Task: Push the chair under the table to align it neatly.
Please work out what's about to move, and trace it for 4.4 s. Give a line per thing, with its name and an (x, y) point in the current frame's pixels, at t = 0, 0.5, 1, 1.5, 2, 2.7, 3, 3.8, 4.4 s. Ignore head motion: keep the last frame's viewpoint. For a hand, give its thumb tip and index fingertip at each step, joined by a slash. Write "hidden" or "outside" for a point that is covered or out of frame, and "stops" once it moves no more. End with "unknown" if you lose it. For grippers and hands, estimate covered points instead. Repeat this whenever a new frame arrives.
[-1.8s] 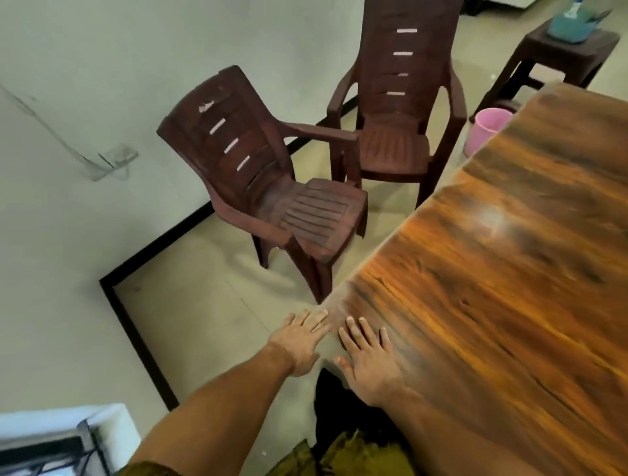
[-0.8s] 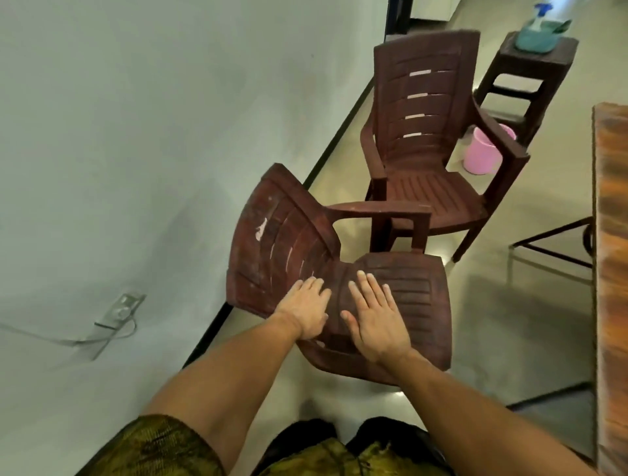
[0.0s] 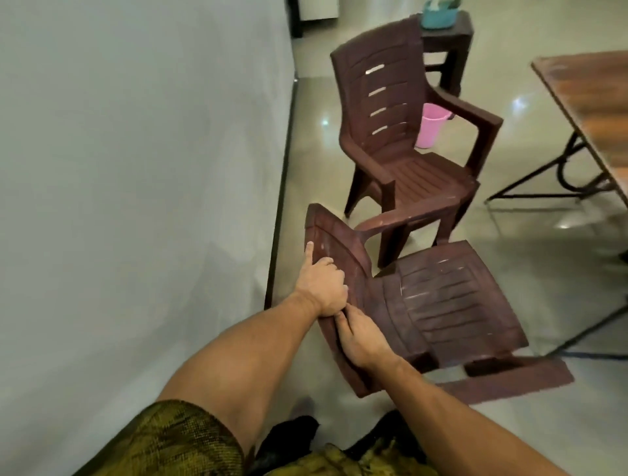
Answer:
maroon plastic armchair: (397, 299) (404, 302) (435, 290) (492, 296) (501, 298) (510, 302) stops
left hand: (347, 283)/(337, 279) (346, 287)/(344, 281) (382, 255)/(375, 252) (478, 286)/(450, 276) (486, 293)/(467, 277) (456, 270)/(463, 263) (447, 249)/(455, 248) stops
right hand: (337, 309)/(334, 300) (319, 325)/(344, 327) (350, 283)/(370, 301) (457, 302)/(481, 330) (468, 293)/(495, 325) (462, 278)/(474, 316) (454, 264)/(477, 295) (472, 326)/(481, 312) (476, 316)/(501, 309)

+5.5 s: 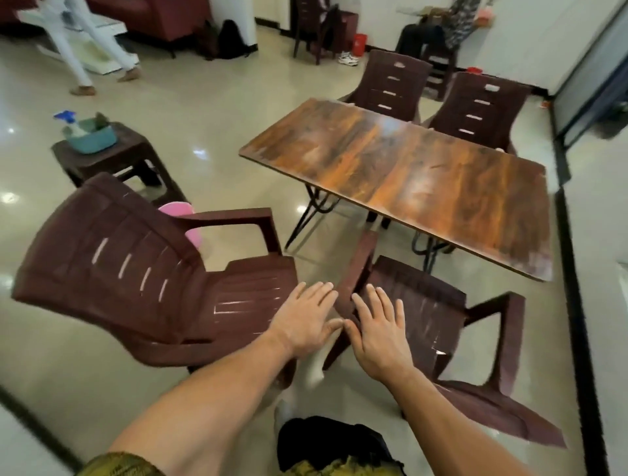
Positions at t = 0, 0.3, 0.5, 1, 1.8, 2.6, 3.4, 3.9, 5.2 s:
maroon plastic armchair: (432, 343) (432, 343) (432, 343) (432, 343) (432, 343) (432, 343) (432, 343) (432, 343) (379, 305)
maroon plastic armchair: (191, 294) (191, 294) (191, 294) (191, 294) (194, 288) (213, 261) (252, 246) (249, 245) (273, 243)
left hand: (341, 317)/(336, 287) (247, 282)/(240, 261) (179, 266)/(171, 250) (68, 233)/(69, 221) (73, 229)/(74, 235) (127, 231)/(125, 236) (204, 240)/(198, 249) (229, 274)/(236, 266) (287, 260)/(295, 264)
right hand: (348, 318)/(355, 294) (258, 279)/(266, 260) (204, 264)/(212, 246) (51, 256)/(74, 242) (29, 256)/(62, 241) (84, 264)/(98, 246) (197, 259)/(215, 249) (252, 277)/(263, 265) (338, 365)/(340, 335)

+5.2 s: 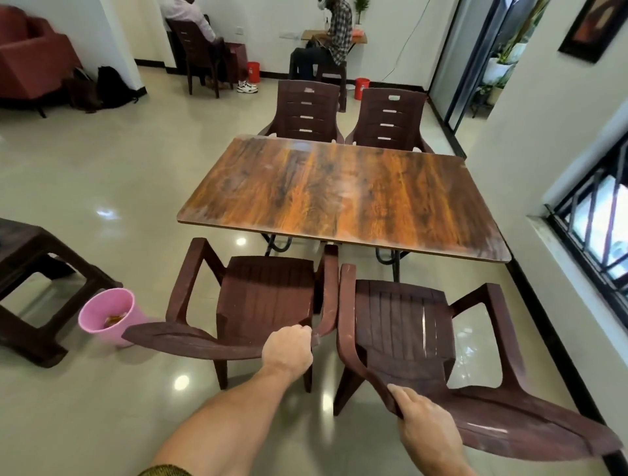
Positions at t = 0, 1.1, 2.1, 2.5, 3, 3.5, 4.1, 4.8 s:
maroon plastic armchair: (417, 358) (411, 352) (414, 340) (414, 340) (415, 340) stops
left hand: (298, 340)/(306, 339) (277, 364)/(287, 358) (287, 362)/(297, 348) (288, 365)/(298, 358) (290, 371)/(301, 357) (262, 349)/(252, 322) (112, 308)/(119, 291) (127, 230)/(138, 219)
right hand: (399, 441)/(386, 403) (390, 394)/(378, 371) (396, 395)/(386, 375) (397, 393)/(387, 373) (385, 385)/(387, 369) (291, 337)/(304, 309) (117, 295)/(140, 282) (153, 227)/(173, 220)

